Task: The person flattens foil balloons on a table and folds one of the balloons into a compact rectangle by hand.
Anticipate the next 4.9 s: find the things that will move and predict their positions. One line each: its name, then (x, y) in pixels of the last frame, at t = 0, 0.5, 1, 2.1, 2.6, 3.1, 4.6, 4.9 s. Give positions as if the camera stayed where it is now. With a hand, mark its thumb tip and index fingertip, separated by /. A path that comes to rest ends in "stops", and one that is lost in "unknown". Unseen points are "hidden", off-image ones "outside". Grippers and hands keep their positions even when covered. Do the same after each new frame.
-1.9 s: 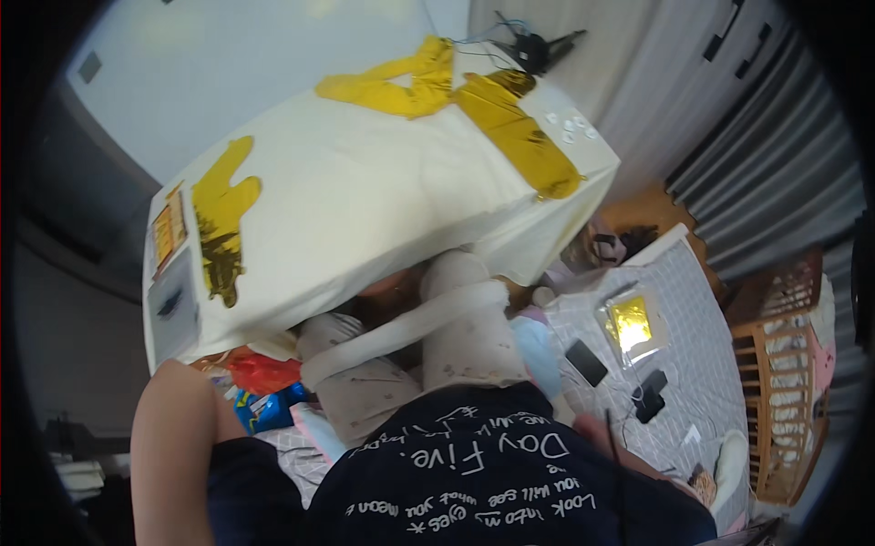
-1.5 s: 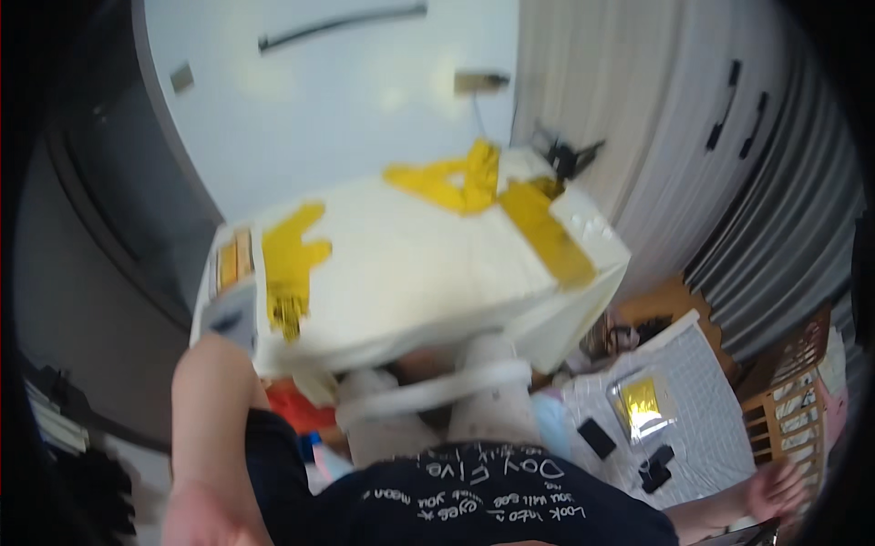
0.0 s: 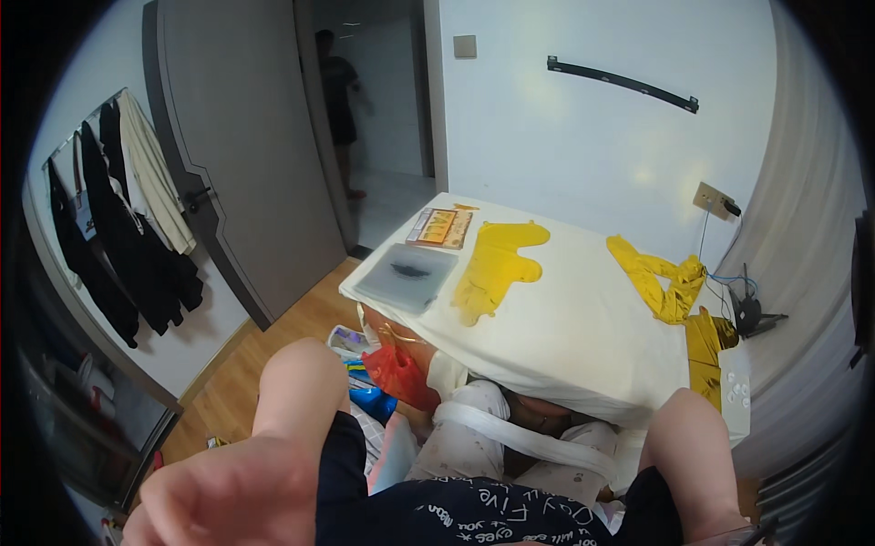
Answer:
gold foil letter A balloon: (659, 283) (659, 283) (659, 283) (652, 271) (664, 270) (660, 265) (819, 315) (778, 390)
gold foil letter A balloon: hidden hidden hidden hidden hidden hidden (635, 300) (643, 283)

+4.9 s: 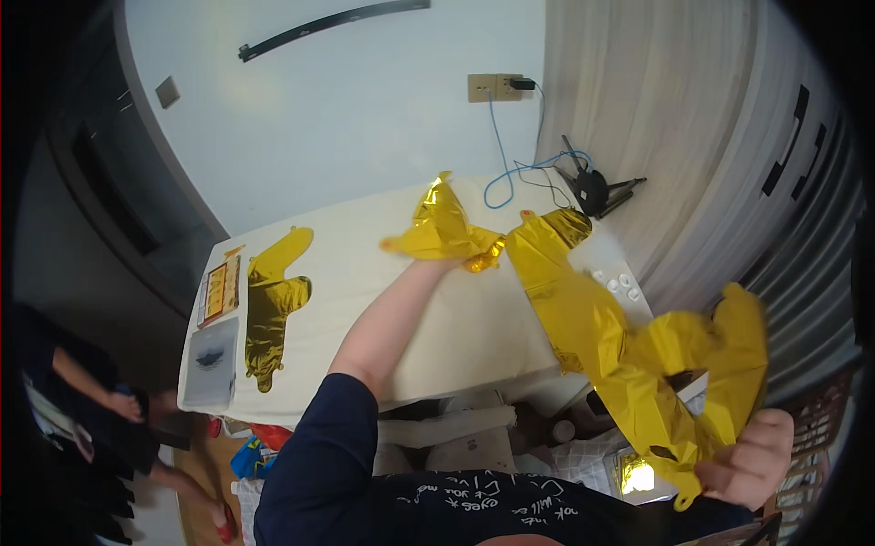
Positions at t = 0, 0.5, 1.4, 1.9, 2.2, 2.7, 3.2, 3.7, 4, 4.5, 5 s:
gold foil letter A balloon: (670, 375) (655, 462) (658, 428) (575, 470) (467, 520) (349, 371) (350, 341) (365, 341) (369, 325) (361, 321) (334, 333)
gold foil letter A balloon: (443, 229) (474, 221) (497, 202) (486, 212) stops
left hand: (478, 242)/(466, 216) (498, 252)/(496, 221) (512, 228)/(505, 207) (560, 447)/(593, 407) (493, 443)/(492, 431) (358, 304)/(358, 315) (348, 296)/(325, 267) (379, 324)/(370, 284) (381, 315)/(370, 279) (384, 314)/(369, 278) (266, 297)/(269, 287)
right hand: (698, 487)/(706, 468) (710, 461)/(719, 451) (698, 470)/(710, 471) (578, 460)/(596, 446) (515, 447)/(556, 444) (381, 266)/(383, 256) (421, 337)/(423, 295) (439, 317)/(435, 286) (438, 308)/(434, 281) (375, 281)/(378, 258) (375, 280)/(378, 263)

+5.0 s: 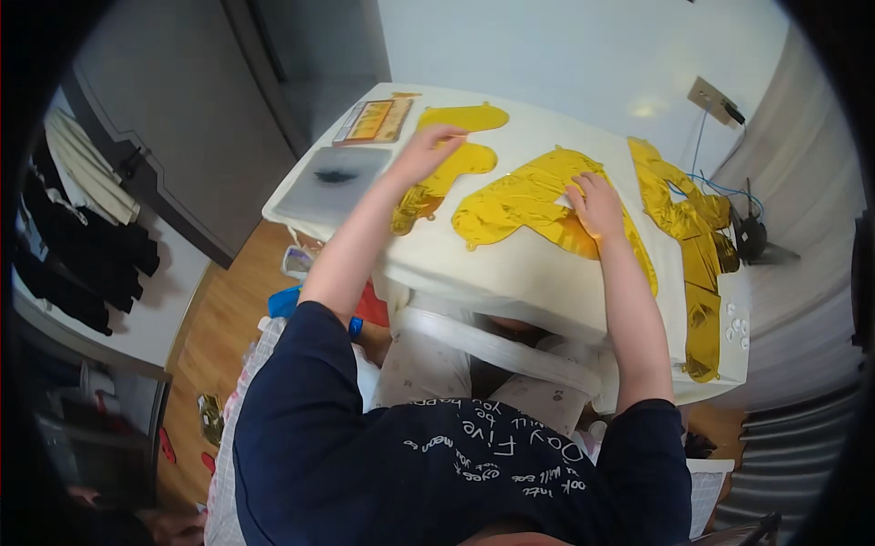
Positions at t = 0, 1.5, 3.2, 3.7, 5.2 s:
gold foil letter A balloon: (554, 205) (530, 195) stops
gold foil letter F balloon: (444, 161) (445, 145) (526, 114) (682, 104) (557, 207)
left hand: (461, 140)/(463, 134) (403, 222)/(396, 202) (405, 223)/(406, 211) (416, 221)/(407, 204) (550, 213)/(530, 182)
right hand: (569, 190)/(575, 178) (410, 196)/(411, 197) (607, 128)/(608, 137) (726, 117)/(723, 117) (553, 262)/(563, 232)

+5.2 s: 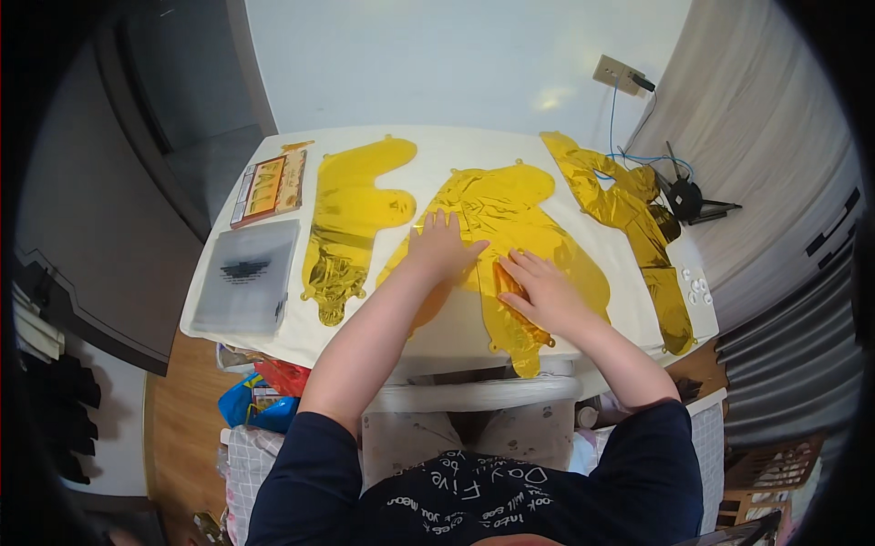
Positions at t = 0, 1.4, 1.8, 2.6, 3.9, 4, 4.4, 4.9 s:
right hand: (505, 296)/(505, 260) (572, 284)/(588, 256) (576, 287)/(590, 255) (644, 518)/(636, 523) (517, 356)/(509, 323) stops

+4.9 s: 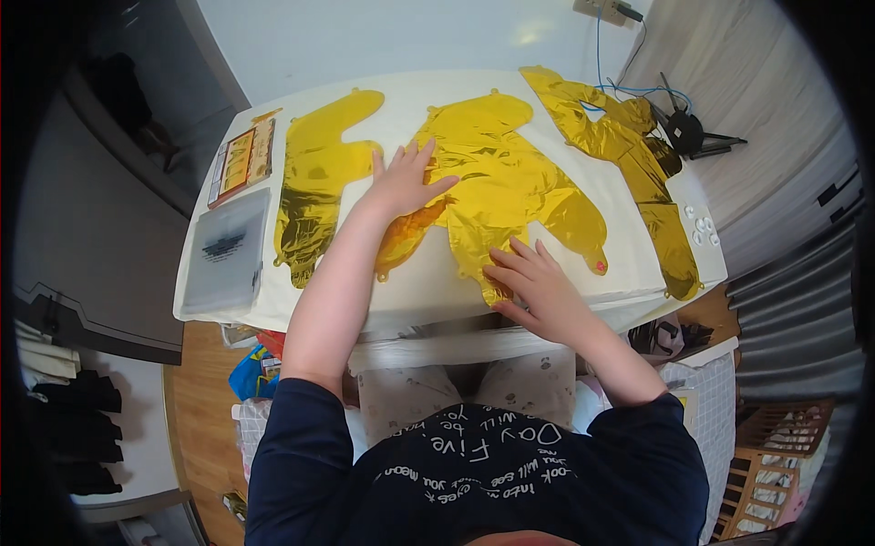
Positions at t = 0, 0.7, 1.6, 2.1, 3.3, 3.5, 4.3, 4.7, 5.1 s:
gold foil letter L balloon: (659, 210) (659, 210) (659, 210) (658, 195) (658, 195) (660, 196) (659, 201) (675, 155) (689, 111)
right hand: (499, 306)/(490, 271) (500, 307)/(491, 265) (668, 302)/(678, 280) (684, 274)/(681, 264) (683, 275)/(677, 260) (679, 276)/(677, 269) (682, 242)/(685, 247) (718, 129)/(720, 136) (743, 81)/(745, 81)

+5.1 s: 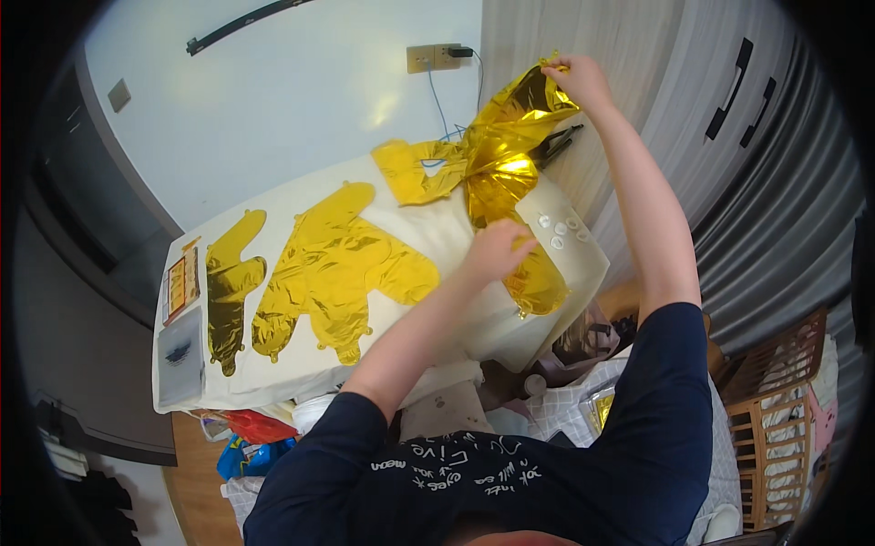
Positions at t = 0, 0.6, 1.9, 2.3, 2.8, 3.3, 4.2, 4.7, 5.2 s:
gold foil letter L balloon: (513, 126) (523, 117) (435, 321) (455, 335) (384, 275) (341, 270) (336, 258) (341, 270) (340, 270)
left hand: (538, 250)/(527, 238) (506, 209)/(485, 185) (418, 389)/(418, 395) (443, 346)/(455, 342) (356, 220)/(364, 223) (302, 258)/(295, 244) (319, 287)/(310, 262) stops
right hand: (544, 68)/(552, 65) (609, 113)/(607, 101) (533, 390)/(532, 375) (520, 445)/(508, 436) (406, 364)/(389, 355) (359, 344)/(345, 335) (336, 346)/(329, 327) (378, 339)/(374, 318) (377, 341)/(373, 324)

